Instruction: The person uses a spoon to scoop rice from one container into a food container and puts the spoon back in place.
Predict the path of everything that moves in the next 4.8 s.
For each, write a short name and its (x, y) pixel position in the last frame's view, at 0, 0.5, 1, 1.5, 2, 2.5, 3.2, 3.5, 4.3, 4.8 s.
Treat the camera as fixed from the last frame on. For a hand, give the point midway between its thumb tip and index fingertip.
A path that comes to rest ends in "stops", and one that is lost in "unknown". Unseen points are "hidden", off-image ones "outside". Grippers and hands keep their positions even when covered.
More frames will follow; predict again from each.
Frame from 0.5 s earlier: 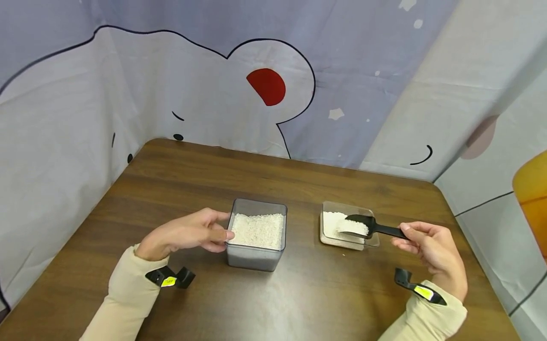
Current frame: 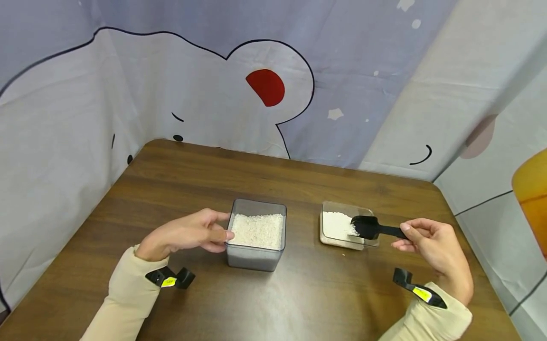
black plastic scoop: (373, 228) (378, 223) (375, 211) (352, 207) (302, 216) (279, 221) (278, 225) (273, 226) (265, 228) (262, 228)
right hand: (394, 226) (401, 224) (401, 218) (380, 210) (330, 209) (298, 212) (285, 217) (280, 222) (271, 218) (275, 217)

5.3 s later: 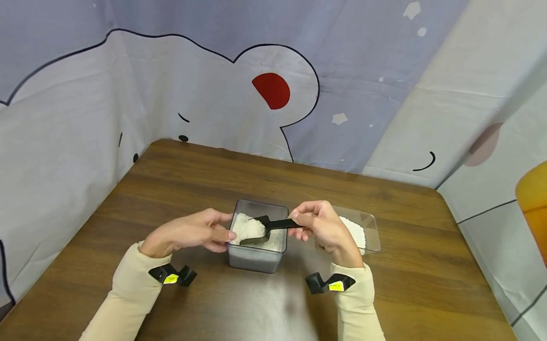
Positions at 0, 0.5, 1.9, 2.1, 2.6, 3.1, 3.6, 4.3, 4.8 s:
black plastic scoop: (267, 226) (271, 224) (313, 211) (324, 210) (346, 213) (363, 217) (377, 225) (380, 227) (382, 231)
right hand: (287, 218) (295, 217) (340, 208) (352, 209) (373, 214) (388, 221) (400, 231) stops

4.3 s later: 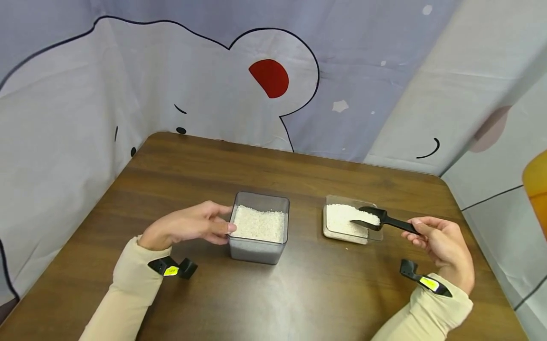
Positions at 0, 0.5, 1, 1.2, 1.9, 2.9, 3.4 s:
black plastic scoop: (382, 218) (385, 221) (390, 222) (385, 220) (387, 217) (366, 189) (314, 199)
right hand: (403, 222) (406, 221) (409, 220) (405, 218) (410, 217) (392, 197) (351, 196)

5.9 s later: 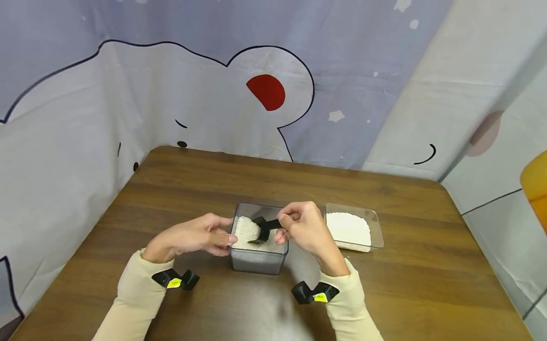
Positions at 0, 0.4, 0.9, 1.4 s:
black plastic scoop: (264, 228) (263, 226) (270, 225) (277, 222)
right hand: (275, 218) (283, 214) (293, 215) (300, 213)

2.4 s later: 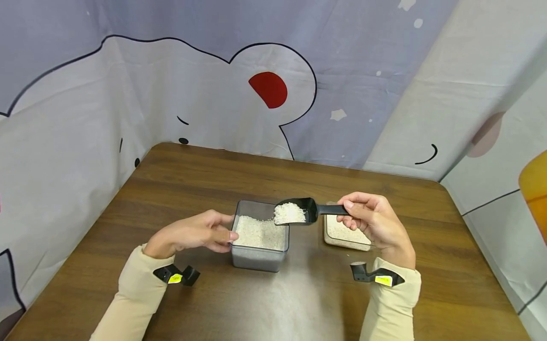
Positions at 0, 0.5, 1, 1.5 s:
black plastic scoop: (312, 210) (346, 210) (370, 217) (371, 221)
right hand: (337, 206) (372, 211) (394, 220) (391, 222)

